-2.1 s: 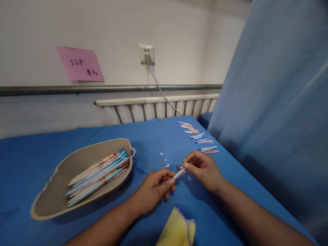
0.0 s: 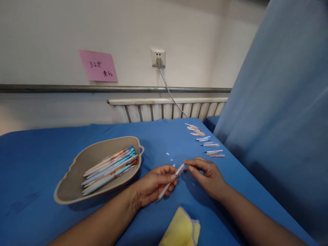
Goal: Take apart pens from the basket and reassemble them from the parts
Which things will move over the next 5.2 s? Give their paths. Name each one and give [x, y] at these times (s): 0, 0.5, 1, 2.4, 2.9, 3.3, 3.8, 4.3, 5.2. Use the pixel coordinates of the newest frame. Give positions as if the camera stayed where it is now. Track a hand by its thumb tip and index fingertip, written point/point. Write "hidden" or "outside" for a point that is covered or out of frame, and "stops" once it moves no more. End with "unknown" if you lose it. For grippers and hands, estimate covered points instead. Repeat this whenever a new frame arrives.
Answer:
small white plastic tube: [193, 177] [193, 177] [193, 177] [193, 177] [193, 177] [193, 177] [193, 177] [190, 178] [189, 172]
small brown pen topper: [186, 171] [186, 171] hidden [187, 163] [187, 164] [188, 165] hidden hidden hidden
right hand: [189, 168]/[181, 164] [190, 167]/[184, 160] [187, 168]/[183, 164] [188, 162]/[187, 161] [189, 163]/[189, 159] [189, 164]/[189, 161] [193, 169]/[191, 171] [191, 177]/[191, 176] [189, 173]/[188, 173]

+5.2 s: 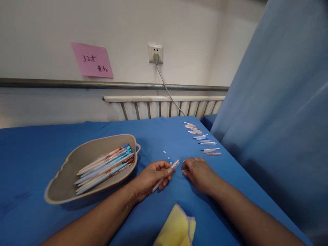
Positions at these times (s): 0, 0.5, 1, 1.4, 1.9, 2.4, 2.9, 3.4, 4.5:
pale pink pen: [166, 176] [167, 177] [171, 176] [172, 177] [172, 176] [172, 175] [171, 176] [172, 171] [169, 178]
small white plastic tube: [186, 170] [184, 162] [184, 163] [184, 166] [185, 161] [188, 164] [183, 169] hidden hidden
left hand: [174, 169]/[173, 173] [175, 171]/[173, 173] [177, 174]/[175, 174] [178, 175]/[176, 177] [178, 180]/[176, 176] [179, 180]/[178, 178] [179, 179]/[178, 178] [178, 175]/[178, 170] [176, 173]/[178, 175]
right hand: [186, 171]/[185, 171] [188, 165]/[185, 166] [186, 161]/[184, 164] [186, 164]/[184, 166] [189, 162]/[182, 163] [185, 167]/[185, 166] [184, 169]/[183, 172] [188, 165]/[181, 158] [192, 157]/[190, 154]

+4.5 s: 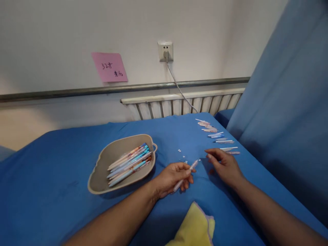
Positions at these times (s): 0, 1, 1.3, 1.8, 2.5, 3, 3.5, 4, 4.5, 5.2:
pale pink pen: [186, 176] [140, 158] hidden hidden hidden hidden hidden hidden hidden hidden
white ink refill with dark tip: [228, 148] [228, 148] [228, 148] [224, 146] [222, 146] [217, 148] [220, 146] [227, 144] [226, 148] [225, 142]
left hand: [192, 171]/[195, 173] [141, 161]/[142, 157] [143, 154]/[143, 150] [215, 170]/[218, 171] [206, 161]/[206, 160] [205, 160]/[204, 160] [205, 159]/[204, 159] [204, 159]/[203, 159] [204, 159]/[204, 159] [203, 157]/[202, 157]
right hand: [208, 156]/[205, 152] [232, 147]/[232, 145] [229, 147]/[228, 145] [229, 145]/[226, 148] [228, 148]/[227, 147] [223, 150]/[221, 151] [222, 151]/[221, 148] [232, 152]/[227, 150] [224, 152]/[225, 152] [221, 146]/[220, 148]

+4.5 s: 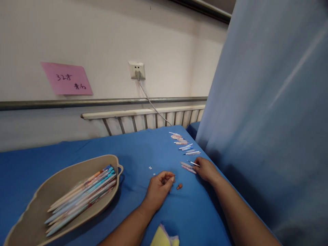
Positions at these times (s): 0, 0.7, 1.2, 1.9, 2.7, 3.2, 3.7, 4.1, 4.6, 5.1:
white ink refill with dark tip: [194, 163] [192, 158] [179, 168] [173, 172] [173, 174] [172, 176] [192, 162] [187, 165] [183, 168] [178, 172]
translucent pen grip section: [186, 164] [186, 164] [186, 164] [186, 164] [186, 164] [186, 164] [186, 164] [185, 165] [178, 167] [167, 168]
left hand: [175, 178]/[175, 178] [173, 176]/[173, 176] [174, 176]/[174, 173] [165, 167]/[165, 169] [171, 173]/[166, 170] [172, 175]/[166, 170] [170, 173]/[167, 170] [172, 176]/[171, 173] [172, 174]/[170, 168] [162, 165]/[162, 165]
right hand: [195, 167]/[195, 166] [191, 161]/[190, 164] [174, 173]/[177, 173] [175, 174]/[175, 181] [176, 176]/[173, 174] [175, 180]/[165, 173] [191, 163]/[187, 157] [188, 166]/[184, 163] [181, 169]/[177, 164] [175, 174]/[171, 168]

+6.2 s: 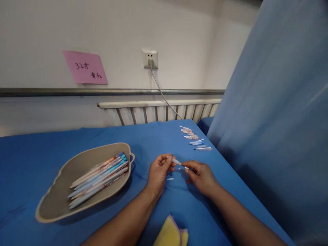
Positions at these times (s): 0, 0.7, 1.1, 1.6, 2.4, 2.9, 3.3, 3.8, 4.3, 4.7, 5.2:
white ink refill with dark tip: [187, 168] [187, 168] [188, 170] [185, 174] [196, 184] [184, 168] [183, 167] [181, 166] [170, 156] [163, 151] [171, 157]
translucent pen grip section: [176, 162] [177, 163] [180, 166] [181, 173] [189, 188] hidden hidden hidden [166, 168] [160, 163] [166, 169]
left hand: [173, 157]/[172, 156] [175, 158]/[174, 158] [180, 162]/[177, 163] [192, 176]/[188, 175] [196, 191]/[201, 187] [187, 170]/[186, 173] [185, 170]/[184, 173] [183, 169]/[182, 171] [173, 160]/[172, 160] [166, 155]/[166, 155] [172, 162]/[171, 162]
right hand: [185, 170]/[179, 165] [185, 170]/[179, 165] [192, 160]/[187, 165] [192, 161]/[185, 168] [209, 151]/[191, 158] [203, 153]/[203, 155] [197, 161]/[197, 163] [195, 169]/[194, 168] unknown

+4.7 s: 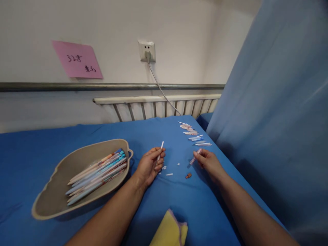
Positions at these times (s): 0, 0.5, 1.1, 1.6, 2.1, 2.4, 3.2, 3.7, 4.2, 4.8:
white ink refill with dark tip: [161, 147] [169, 153] [155, 142] [155, 143] [184, 164] [184, 164] hidden hidden hidden hidden
translucent pen grip section: [158, 159] [165, 165] [152, 154] [153, 154] [177, 170] [178, 170] [178, 169] [175, 175] [178, 170] [172, 161]
pink patterned pen barrel: [195, 156] [192, 161] [191, 161] [191, 161] [196, 152] [195, 153] [189, 160] [188, 160] [188, 165] [181, 161]
left hand: [164, 151]/[164, 151] [170, 158]/[170, 158] [157, 146]/[157, 146] [156, 147]/[156, 147] [184, 167]/[183, 170] [183, 167]/[183, 171] [183, 165]/[180, 169] [182, 163]/[182, 171] [184, 167]/[179, 171] [176, 156]/[175, 164]
right hand: [193, 152]/[196, 159] [189, 158]/[192, 163] [189, 158]/[191, 163] [189, 158]/[191, 163] [198, 148]/[194, 154] [196, 150]/[193, 157] [184, 162]/[185, 166] [181, 165]/[181, 166] [184, 170]/[182, 156] [185, 162]/[183, 164]

